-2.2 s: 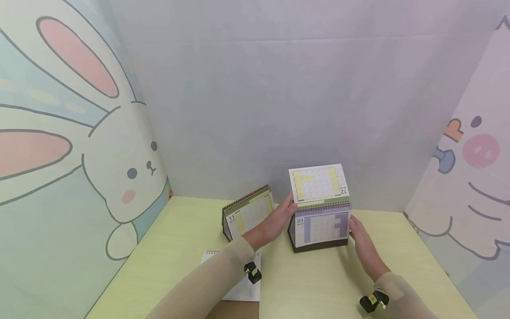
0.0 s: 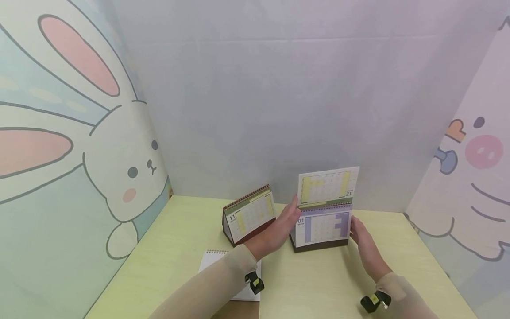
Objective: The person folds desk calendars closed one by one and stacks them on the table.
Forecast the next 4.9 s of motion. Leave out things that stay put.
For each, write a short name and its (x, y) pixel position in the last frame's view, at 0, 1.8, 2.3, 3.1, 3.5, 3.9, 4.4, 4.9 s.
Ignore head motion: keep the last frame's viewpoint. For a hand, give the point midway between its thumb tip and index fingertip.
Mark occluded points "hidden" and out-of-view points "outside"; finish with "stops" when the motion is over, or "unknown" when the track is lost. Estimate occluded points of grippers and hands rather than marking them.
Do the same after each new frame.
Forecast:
left hand: (300, 202) (301, 207) (300, 209) (298, 213) (301, 214) (301, 216) (300, 222) (301, 221)
right hand: (356, 217) (359, 219) (362, 216) (361, 218) (357, 218) (352, 221) (350, 223) (348, 224)

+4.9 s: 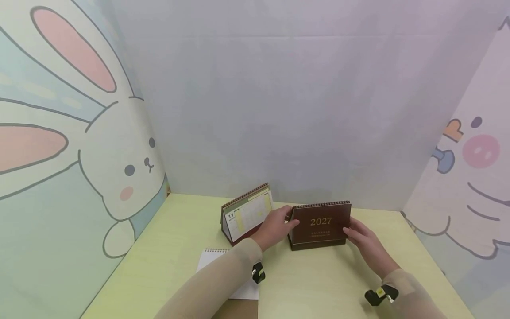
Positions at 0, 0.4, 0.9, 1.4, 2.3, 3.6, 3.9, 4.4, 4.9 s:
brown 2027 desk calendar: (320, 225) (320, 225) (321, 225) (322, 221) (322, 218) (311, 222) (309, 223) (305, 231) (304, 236)
left hand: (300, 220) (301, 222) (300, 218) (301, 213) (300, 214) (287, 203) (284, 202) (280, 207) (278, 213)
right hand: (346, 223) (346, 224) (344, 227) (344, 226) (346, 225) (340, 231) (338, 234) (335, 243) (336, 252)

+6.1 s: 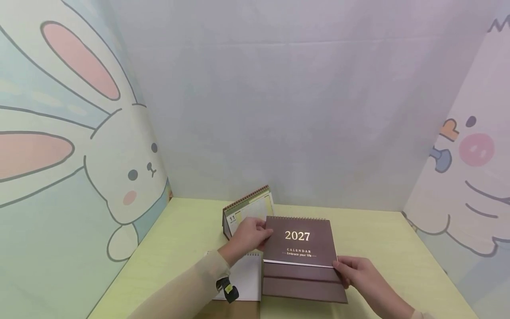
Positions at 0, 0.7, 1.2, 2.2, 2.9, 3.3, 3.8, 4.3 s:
brown 2027 desk calendar: (301, 255) (301, 262) (300, 265) (300, 273) (298, 276) stops
left hand: (272, 233) (271, 238) (272, 243) (273, 254) (273, 258) (273, 259) (275, 261) (272, 266)
right hand: (334, 272) (334, 276) (332, 278) (332, 277) (330, 278) (330, 281) (328, 284) (326, 287)

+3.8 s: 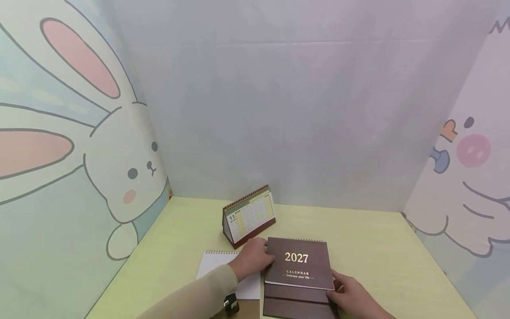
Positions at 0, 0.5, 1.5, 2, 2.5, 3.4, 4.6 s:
left hand: (275, 261) (272, 265) (272, 262) (292, 250) (298, 268) (298, 279) unknown
right hand: (328, 284) (325, 286) (330, 281) (320, 258) (307, 274) (298, 285) unknown

